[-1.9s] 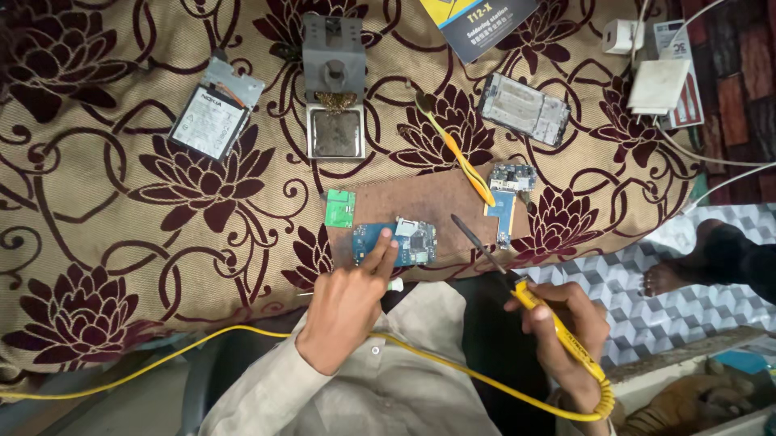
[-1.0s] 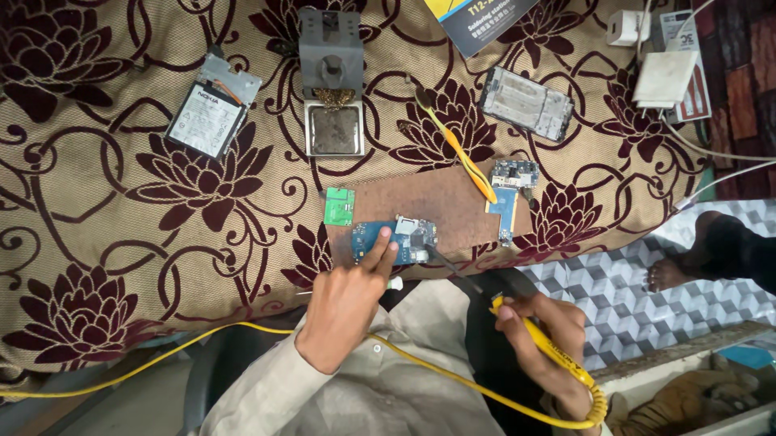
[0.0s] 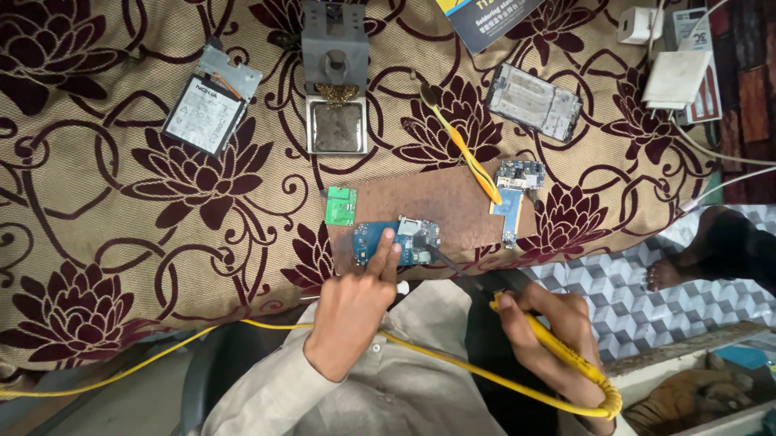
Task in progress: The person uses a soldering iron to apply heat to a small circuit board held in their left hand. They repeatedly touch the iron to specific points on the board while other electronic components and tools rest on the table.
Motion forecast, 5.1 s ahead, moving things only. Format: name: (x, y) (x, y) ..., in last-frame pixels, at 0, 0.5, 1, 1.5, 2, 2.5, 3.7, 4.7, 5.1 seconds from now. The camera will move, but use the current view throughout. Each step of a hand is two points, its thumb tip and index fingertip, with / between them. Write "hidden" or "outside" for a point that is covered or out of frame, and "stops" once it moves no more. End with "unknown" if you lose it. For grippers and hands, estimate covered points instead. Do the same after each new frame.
yellow soldering iron: (521, 317) (519, 324) (525, 316) (527, 310) (545, 294) (538, 299) (527, 305) (523, 302) (529, 280)
left hand: (372, 281)/(386, 245) (368, 288)/(385, 249) (368, 288)/(385, 248) (367, 282)/(389, 246) (374, 276)/(392, 242) (374, 275)/(392, 241) (377, 271)/(392, 242) (374, 274)/(390, 241) (388, 261)/(388, 232)
right hand: (512, 323)/(503, 309) (503, 330)/(497, 316) (510, 328)/(506, 311) (508, 315)/(505, 302) (530, 275)/(546, 296) (518, 285)/(528, 301) (506, 308)/(501, 303) (499, 297)/(518, 309) (504, 261)/(525, 286)

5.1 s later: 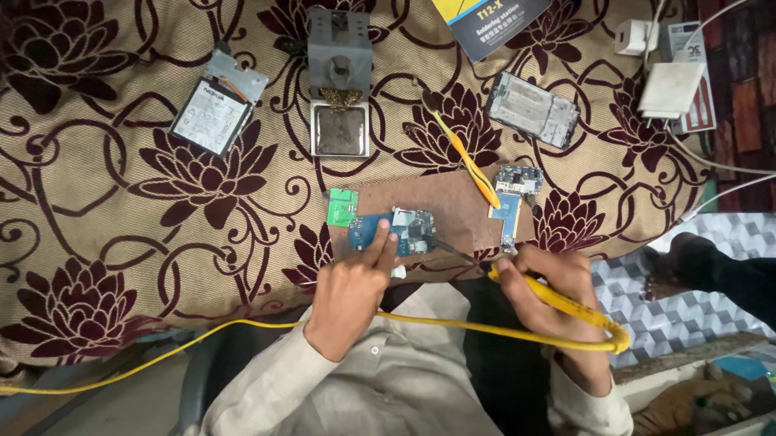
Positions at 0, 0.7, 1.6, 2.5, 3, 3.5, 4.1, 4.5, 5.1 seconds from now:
yellow soldering iron: (527, 285) (529, 251) (530, 250) (531, 246) (521, 264) (527, 243) (519, 254) stops
blue phone circuit board: (393, 233) (398, 212) stops
green solder wire tube with white cap: (398, 271) (398, 271) (398, 271) (398, 271) (398, 271) (398, 271) (398, 271) (408, 235) (404, 237)
left hand: (387, 265)/(388, 236) (382, 251)/(393, 212) (394, 248)/(394, 216) (394, 249)/(398, 214) (396, 251)/(399, 216) (405, 245)/(398, 216) (382, 246)/(386, 230) (382, 243)/(393, 214) (381, 240)/(390, 214)
right hand: (503, 265)/(523, 291) (506, 233)/(530, 257) (509, 229)/(532, 255) (508, 233)/(527, 254) (496, 253)/(514, 263) (502, 225)/(517, 245) (492, 240)/(516, 252) (488, 244)/(507, 255) (489, 250)/(503, 255)

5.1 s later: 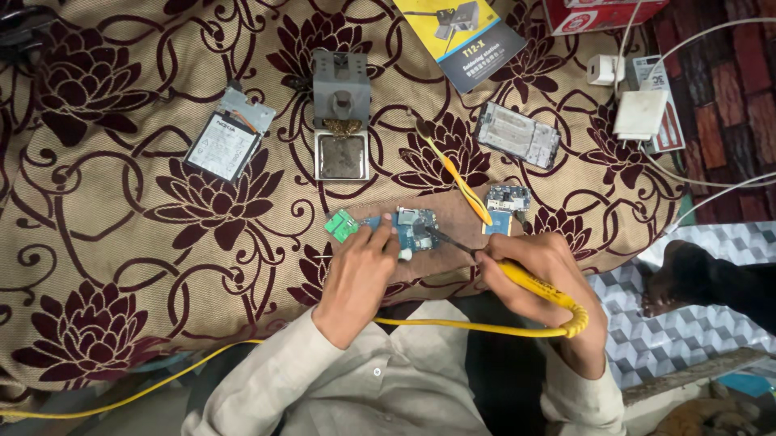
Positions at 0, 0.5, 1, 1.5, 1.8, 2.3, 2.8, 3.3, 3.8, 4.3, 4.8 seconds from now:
green solder wire tube with white cap: (404, 254) (407, 258) (406, 258) (407, 258) (408, 258) (408, 257) (407, 257) (405, 258) (400, 273) (400, 276) (408, 286)
right hand: (485, 266)/(498, 270) (490, 264)/(504, 270) (489, 271)/(501, 276) (488, 272)/(497, 275) (494, 252)/(515, 264) (489, 272)/(495, 274) (490, 258)/(508, 268) (487, 264)/(499, 270) stops

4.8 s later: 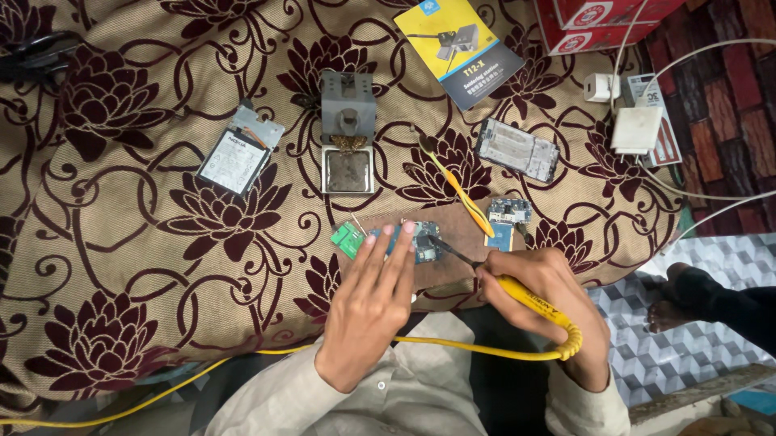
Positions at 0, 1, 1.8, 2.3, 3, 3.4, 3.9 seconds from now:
green solder wire tube with white cap: (412, 298) (361, 252) (361, 264) (380, 266) (394, 273) stops
left hand: (396, 281)/(403, 247) (388, 260)/(403, 243) (389, 262)/(399, 265) (375, 272)/(396, 242) (368, 277)/(373, 241) (369, 273)/(375, 249) (367, 279)/(384, 243)

